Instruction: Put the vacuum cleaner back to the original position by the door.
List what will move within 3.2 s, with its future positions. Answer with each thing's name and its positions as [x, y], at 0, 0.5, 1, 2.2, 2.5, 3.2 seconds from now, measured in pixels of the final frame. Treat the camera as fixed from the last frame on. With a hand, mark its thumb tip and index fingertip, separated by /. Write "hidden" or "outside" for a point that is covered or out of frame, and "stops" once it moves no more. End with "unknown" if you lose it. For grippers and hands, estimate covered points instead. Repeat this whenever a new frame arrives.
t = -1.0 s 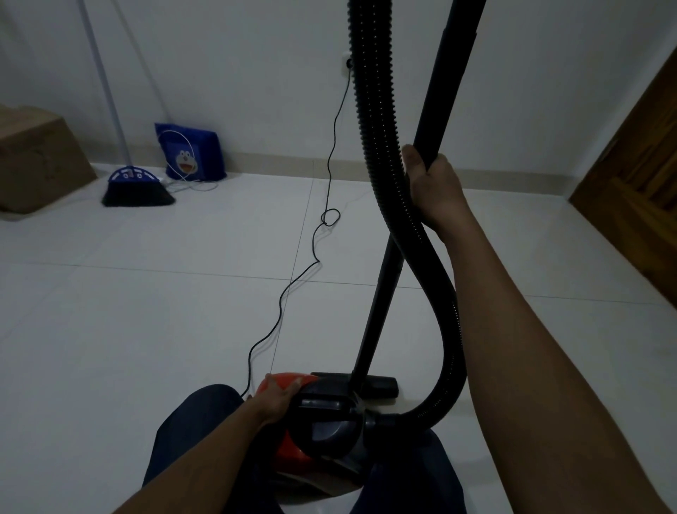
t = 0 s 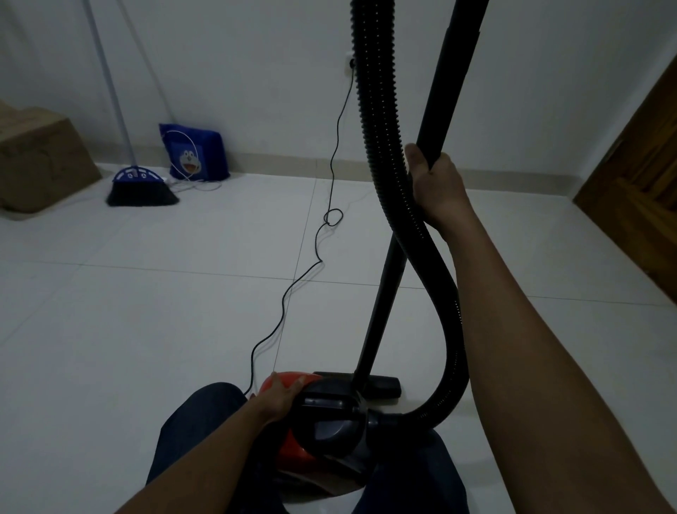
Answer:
red and black canister vacuum cleaner with hose and wand: [323, 428] [324, 430] [318, 437] [322, 401] [309, 390] outside
left hand: [305, 372]/[272, 371] [303, 372]/[283, 359] [352, 409]/[330, 390] [352, 400]/[341, 392] [343, 397]/[330, 383] [396, 8]/[360, 71]
right hand: [410, 144]/[415, 163] [409, 143]/[413, 164] [413, 150]/[418, 173] [387, 257]/[389, 267] [397, 220]/[401, 237] outside

